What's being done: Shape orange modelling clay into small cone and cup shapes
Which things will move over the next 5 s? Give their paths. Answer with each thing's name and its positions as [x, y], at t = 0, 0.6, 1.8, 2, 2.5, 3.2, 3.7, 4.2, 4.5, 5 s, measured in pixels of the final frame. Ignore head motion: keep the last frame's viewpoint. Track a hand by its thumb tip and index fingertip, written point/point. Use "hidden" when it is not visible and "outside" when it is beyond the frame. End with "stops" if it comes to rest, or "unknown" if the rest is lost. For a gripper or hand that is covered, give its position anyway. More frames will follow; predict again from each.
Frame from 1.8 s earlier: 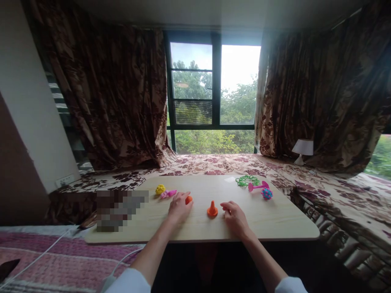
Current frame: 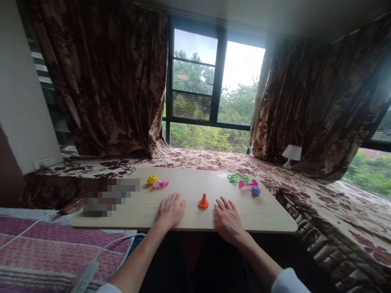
orange clay cone: [203, 202] [203, 202] [190, 192] [187, 190] [186, 179] [203, 199] [205, 202] [205, 203] [200, 209] [200, 213]
right hand: [218, 213]/[215, 206] [217, 208]/[216, 201] [223, 202]/[223, 201] [223, 202]/[223, 202] [224, 203]/[221, 200] [209, 197]/[205, 196] [210, 199]/[206, 199] [215, 193]/[208, 198] [218, 199]/[214, 203] [215, 210]/[210, 211]

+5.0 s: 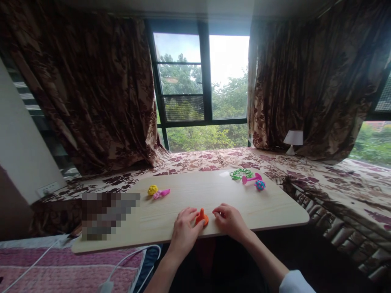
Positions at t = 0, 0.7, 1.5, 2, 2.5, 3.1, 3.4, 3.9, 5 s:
orange clay cone: [202, 218] [202, 217] [202, 220] [202, 220] [202, 220] [202, 219] [202, 217] [178, 207] [186, 201]

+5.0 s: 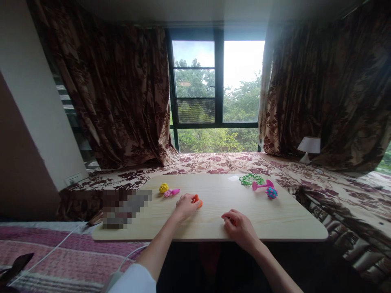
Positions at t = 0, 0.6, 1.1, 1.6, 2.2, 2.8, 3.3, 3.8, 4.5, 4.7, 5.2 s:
rounded orange clay lump: hidden hidden hidden hidden hidden hidden hidden hidden [245, 223] [222, 217] hidden
left hand: [200, 201]/[198, 202] [201, 202]/[197, 204] [199, 202]/[197, 205] [195, 202]/[195, 204] [180, 200]/[183, 199] [180, 202]/[183, 200] [181, 203]/[184, 200] [176, 203]/[179, 199] [202, 213]/[208, 208] stops
right hand: [228, 218]/[222, 219] [228, 218]/[222, 220] [228, 218]/[222, 219] [240, 214]/[235, 213] [233, 221]/[231, 211] [235, 224]/[233, 212] [240, 223]/[237, 210] [238, 212]/[236, 204] [239, 224]/[236, 211] [219, 213]/[215, 204] [216, 227]/[210, 216]

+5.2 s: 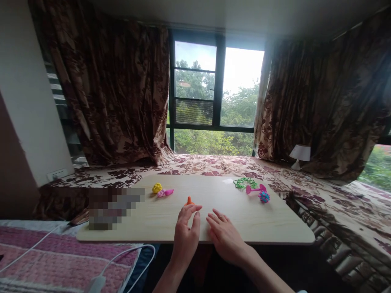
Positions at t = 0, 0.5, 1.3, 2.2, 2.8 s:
orange clay cone: [189, 201] [189, 201] [193, 186] [195, 184] [195, 184]
left hand: [198, 214]/[202, 208] [196, 211]/[198, 203] [194, 182]/[194, 179] [192, 170]/[192, 163] [199, 175]/[200, 167]
right hand: [210, 230]/[204, 219] [221, 235]/[217, 222] [226, 211]/[224, 208] [204, 207]/[197, 201] [203, 206]/[199, 198]

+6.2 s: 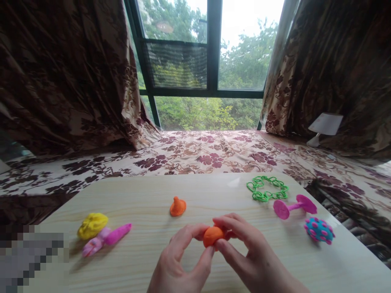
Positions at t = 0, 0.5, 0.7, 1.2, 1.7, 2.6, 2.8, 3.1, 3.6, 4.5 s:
rounded orange clay lump: [213, 236] [202, 227] [196, 237] [192, 243] [188, 242] [192, 244] [190, 244] [191, 241] [189, 247] [187, 249]
left hand: [214, 244]/[213, 232] [203, 231]/[201, 213] [201, 229]/[211, 229] [193, 228]/[201, 217] [188, 225]/[200, 218] [191, 230]/[203, 223] [190, 227]/[200, 220] [192, 231]/[200, 218] [191, 227]/[204, 223] [187, 228]/[203, 226]
right hand: [223, 242]/[215, 223] [231, 248]/[207, 230] [227, 254]/[200, 234] [222, 254]/[195, 238] [211, 257]/[191, 245] [207, 261]/[192, 247] [213, 259]/[192, 246] [215, 257]/[196, 248] [210, 260]/[193, 250] [209, 267]/[190, 257]

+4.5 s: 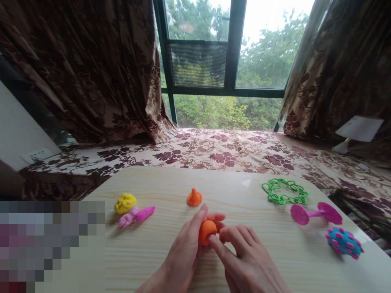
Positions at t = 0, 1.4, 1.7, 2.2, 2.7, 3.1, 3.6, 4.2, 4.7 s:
rounded orange clay lump: [208, 233] [208, 236] [208, 233] [205, 238] [206, 241] [209, 238] [211, 235] [209, 239] [210, 231]
left hand: [208, 214]/[221, 215] [209, 214]/[221, 219] [211, 217]/[221, 213] [208, 212]/[223, 214] [211, 216]/[227, 221] [213, 217]/[225, 218] [214, 219]/[225, 218] [215, 219]/[228, 221] [210, 215]/[221, 217]
right hand: [228, 252]/[210, 239] [225, 253]/[209, 239] [229, 251]/[212, 236] [222, 252]/[208, 240] [220, 257]/[208, 243] [226, 253]/[213, 244] [223, 252]/[212, 239] [223, 258]/[210, 246] [229, 255]/[213, 243]

